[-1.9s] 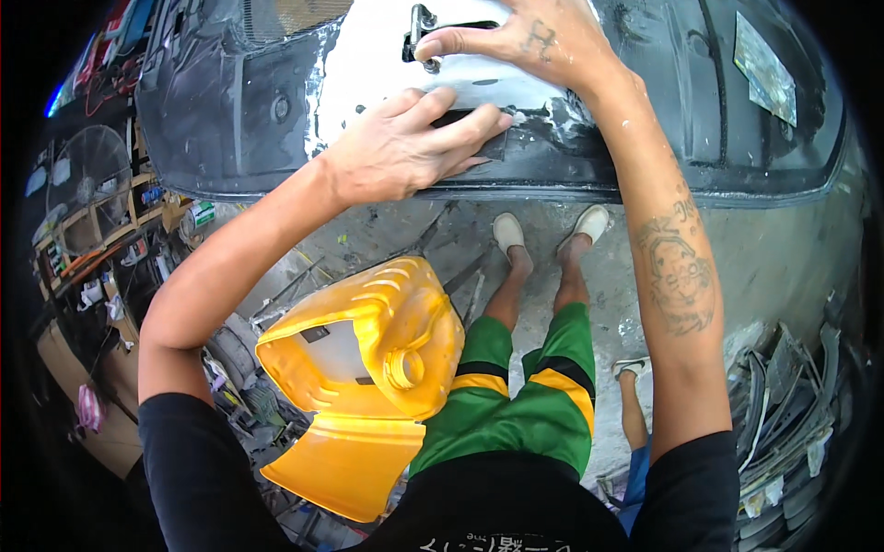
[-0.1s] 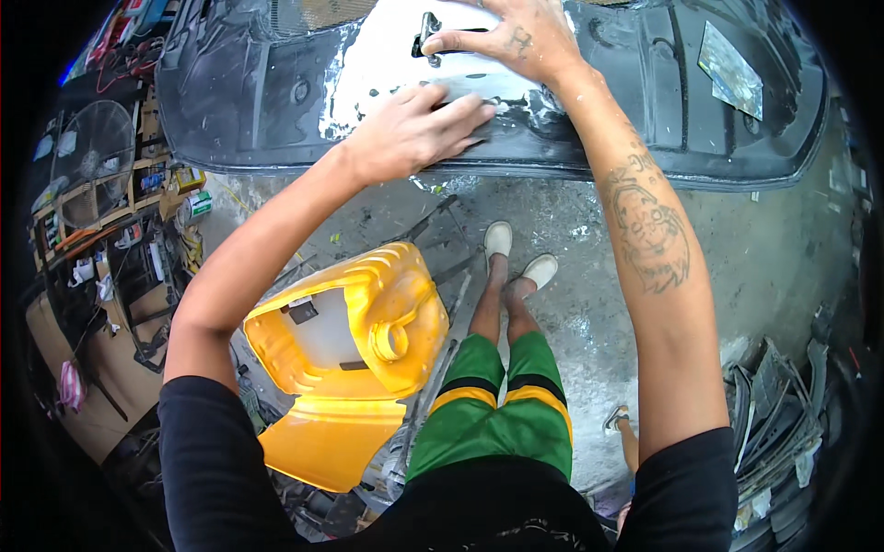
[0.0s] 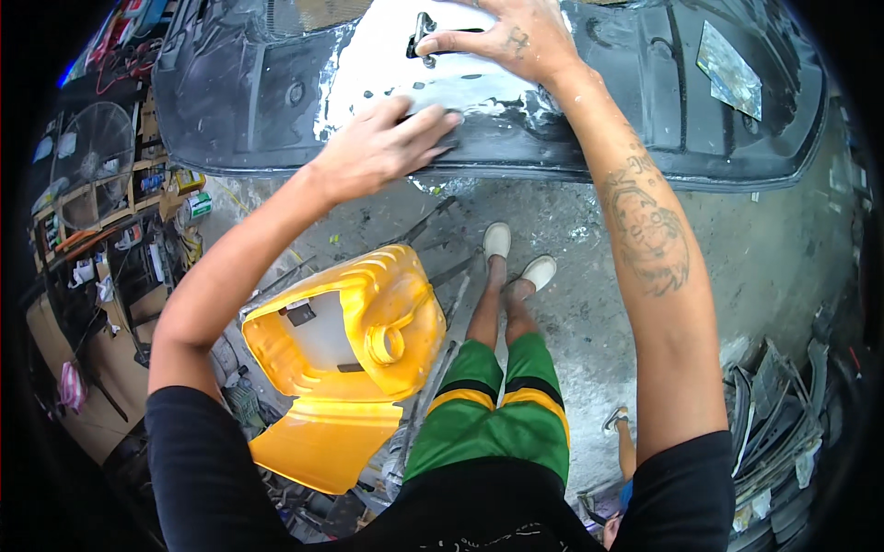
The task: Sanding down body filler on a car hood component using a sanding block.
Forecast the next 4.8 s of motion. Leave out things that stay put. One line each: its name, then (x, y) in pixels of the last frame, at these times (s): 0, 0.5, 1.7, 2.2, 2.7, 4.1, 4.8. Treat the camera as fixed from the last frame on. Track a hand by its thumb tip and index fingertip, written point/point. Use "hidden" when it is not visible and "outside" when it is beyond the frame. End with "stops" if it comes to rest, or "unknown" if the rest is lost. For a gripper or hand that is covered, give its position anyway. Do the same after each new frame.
sandpaper-wrapped sanding block: (432, 131) (434, 127) (425, 132) (424, 103) (442, 123) (398, 123) (431, 80)
left hand: (428, 147)/(460, 116) (443, 143)/(475, 113) (429, 143)/(450, 112) (426, 123)/(461, 86) (441, 143)/(473, 113) (405, 144)/(422, 116) (414, 121)/(456, 97)
right hand: (434, 40)/outside (432, 45)/(452, 2) (434, 44)/(458, 2) (434, 44)/(463, 4) (431, 47)/(452, 4) (420, 39)/(440, 11) (437, 49)/(459, 5)

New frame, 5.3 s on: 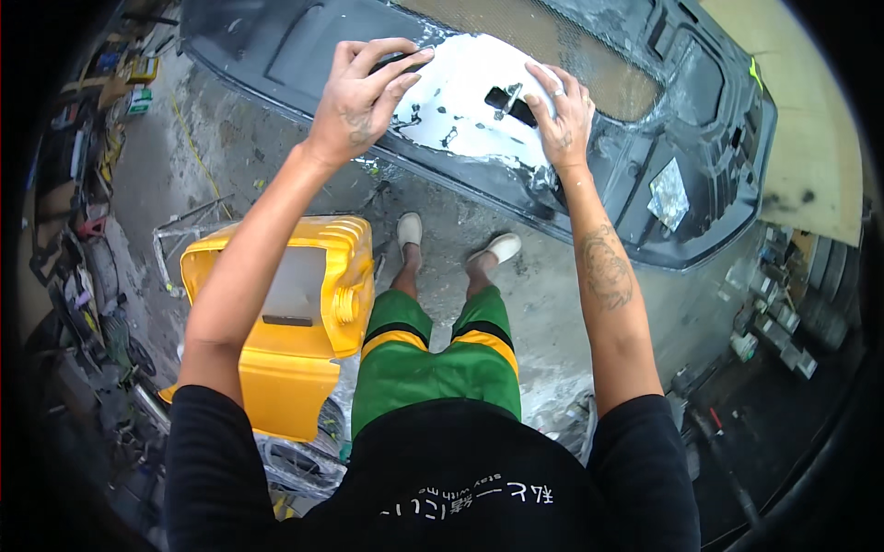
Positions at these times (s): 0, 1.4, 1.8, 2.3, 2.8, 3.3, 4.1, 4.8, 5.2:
sandpaper-wrapped sanding block: (396, 65) (417, 240) (453, 172) (501, 154) (488, 145) (478, 141) (467, 139) (475, 167) (502, 158)
left hand: (405, 74)/(430, 54) (416, 247)/(417, 239) (465, 171)/(452, 155) (516, 146)/(494, 140) (505, 134)/(483, 131) (492, 132)/(468, 128) (478, 133)/(461, 128) (484, 156)/(466, 151) (514, 149)/(497, 145)
right hand: (520, 94)/(527, 65) (472, 227)/(458, 163) (498, 101)/(477, 78) (484, 102)/(481, 97) (483, 95)/(482, 89) (480, 97)/(480, 89) (479, 97)/(477, 91) (480, 98)/(478, 90) (484, 102)/(481, 95)

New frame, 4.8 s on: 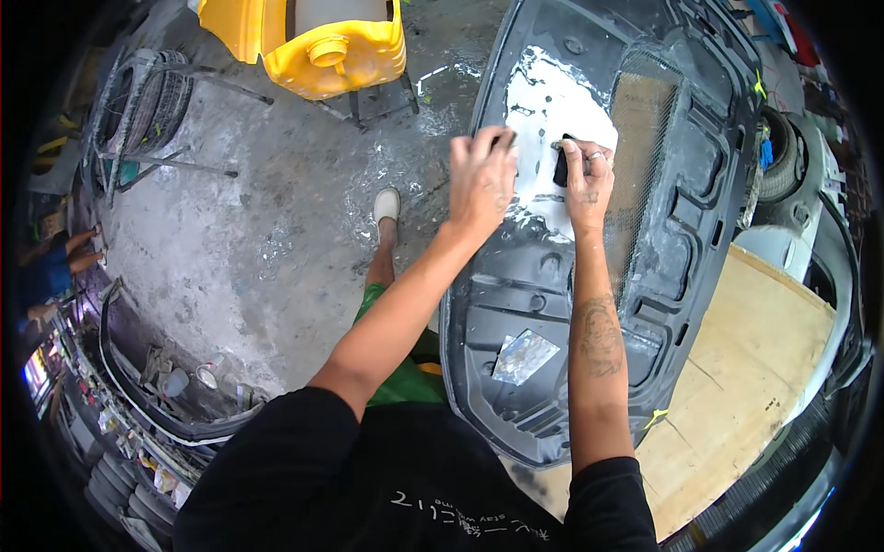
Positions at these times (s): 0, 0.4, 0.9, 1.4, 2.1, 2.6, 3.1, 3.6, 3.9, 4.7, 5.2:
sandpaper-wrapped sanding block: (499, 145) (510, 173) (513, 174) (507, 159) (508, 134) (522, 132) (527, 131) (526, 139) (529, 122) (495, 55) (483, 180)
left hand: (513, 150)/(511, 135) (523, 180)/(520, 166) (528, 174)/(520, 159) (525, 163)/(517, 147) (525, 147)/(519, 132) (537, 144)/(535, 125) (541, 139)/(540, 119) (538, 149)/(540, 128) (540, 135)/(542, 119) (507, 58)/(504, 57) (462, 137)/(493, 148)
right hand: (562, 141)/(566, 141) (559, 145)/(563, 144) (560, 144)/(566, 143) (556, 146)/(561, 146) (557, 142)/(561, 142) (560, 141)/(565, 142) (563, 141)/(566, 141) (560, 141)/(565, 142) (560, 142)/(565, 143) (551, 145)/(553, 146) (498, 209)/(510, 193)

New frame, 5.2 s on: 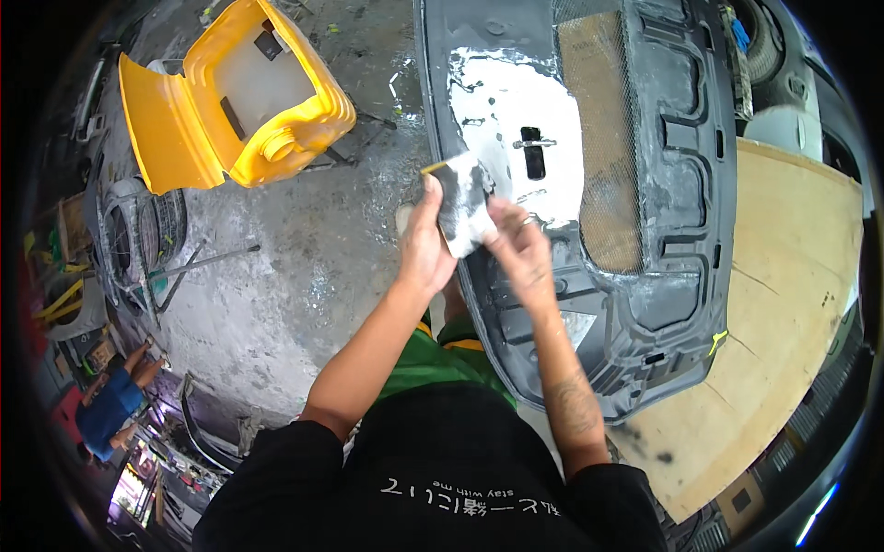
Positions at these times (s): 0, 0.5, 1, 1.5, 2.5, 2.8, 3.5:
sandpaper-wrapped sanding block: (461, 204) (487, 296) (482, 317) (487, 348) (477, 266) (467, 240) (493, 268)
left hand: (425, 176)/(460, 168) (485, 283)/(484, 269) (484, 312)/(476, 279) (492, 333)/(498, 314) (477, 254)/(468, 250) (482, 242)/(501, 227) (496, 251)/(493, 248)
right hand: (485, 226)/(491, 204) (501, 293)/(504, 286) (503, 319)/(499, 306) (497, 355)/(498, 319) (499, 265)/(502, 249) (486, 239)/(496, 229) (514, 264)/(529, 242)

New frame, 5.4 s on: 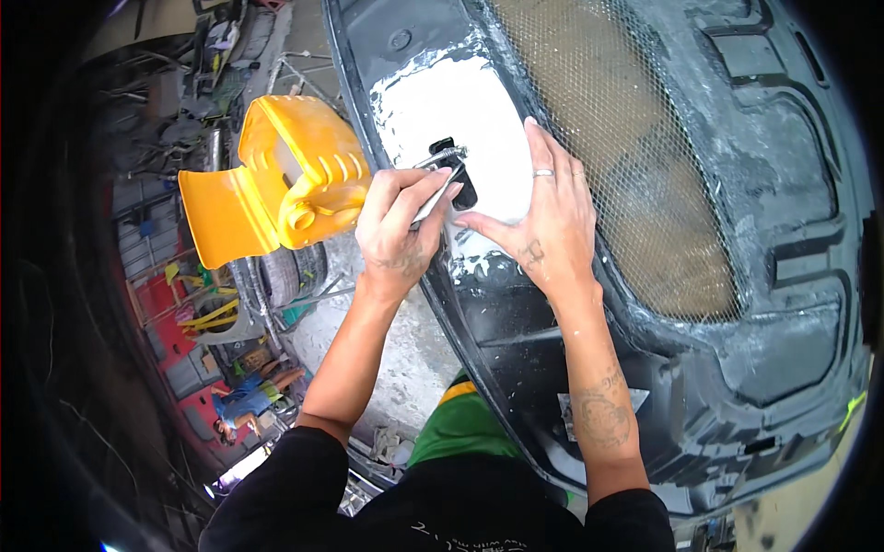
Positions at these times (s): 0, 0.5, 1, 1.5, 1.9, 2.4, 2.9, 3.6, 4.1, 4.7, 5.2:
sandpaper-wrapped sanding block: (434, 199) (450, 193) (448, 191) (450, 190) (433, 201) (446, 190) (451, 180) (443, 192) (451, 184) (426, 193) (461, 169)
left hand: (448, 186)/(439, 171) (451, 181)/(458, 166) (447, 178)/(457, 162) (451, 171)/(466, 154) (435, 190)/(446, 173) (457, 171)/(470, 158) (451, 166)/(466, 152) (441, 176)/(452, 164) (445, 175)/(463, 165) (428, 185)/(442, 169) (458, 164)/(476, 144)
right hand: (468, 216)/(537, 118) (466, 224)/(509, 124) (465, 223)/(511, 123) (469, 226)/(508, 128) (462, 224)/(510, 126) (467, 224)/(510, 127) (473, 217)/(515, 122) stops

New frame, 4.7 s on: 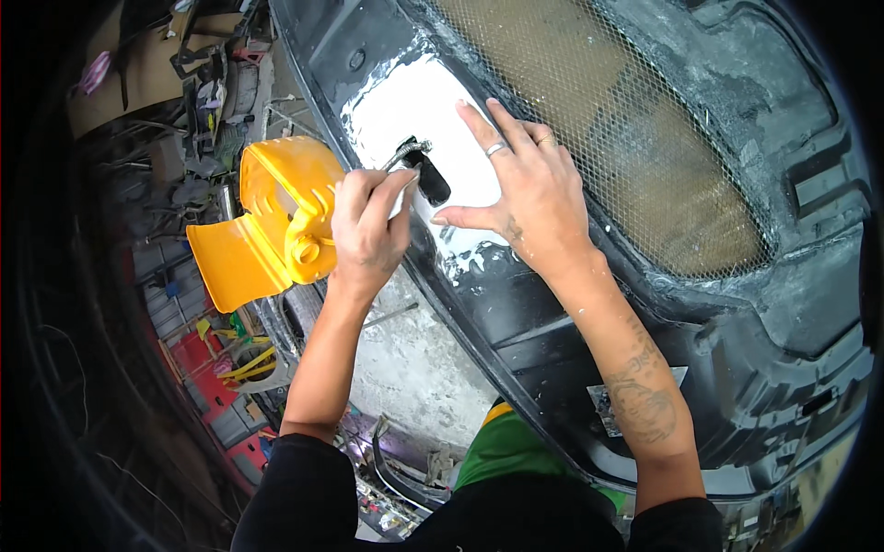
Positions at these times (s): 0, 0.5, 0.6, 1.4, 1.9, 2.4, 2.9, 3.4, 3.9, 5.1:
sandpaper-wrapped sanding block: (402, 195) (430, 162) (422, 179) (414, 169) (418, 167) (415, 175) (419, 174) (418, 177) (421, 158) (424, 177)
left hand: (405, 187)/(410, 167) (429, 159)/(437, 134) (423, 169)/(429, 153) (426, 153)/(415, 142) (425, 157)/(422, 144) (424, 160)/(422, 144) (429, 162)/(426, 145) (428, 160)/(424, 143) (422, 157)/(421, 141) (421, 168)/(428, 154)
right hand: (445, 214)/(466, 100) (450, 210)/(471, 99) (451, 210)/(469, 102) (452, 214)/(468, 103) (469, 226)/(494, 107) unknown

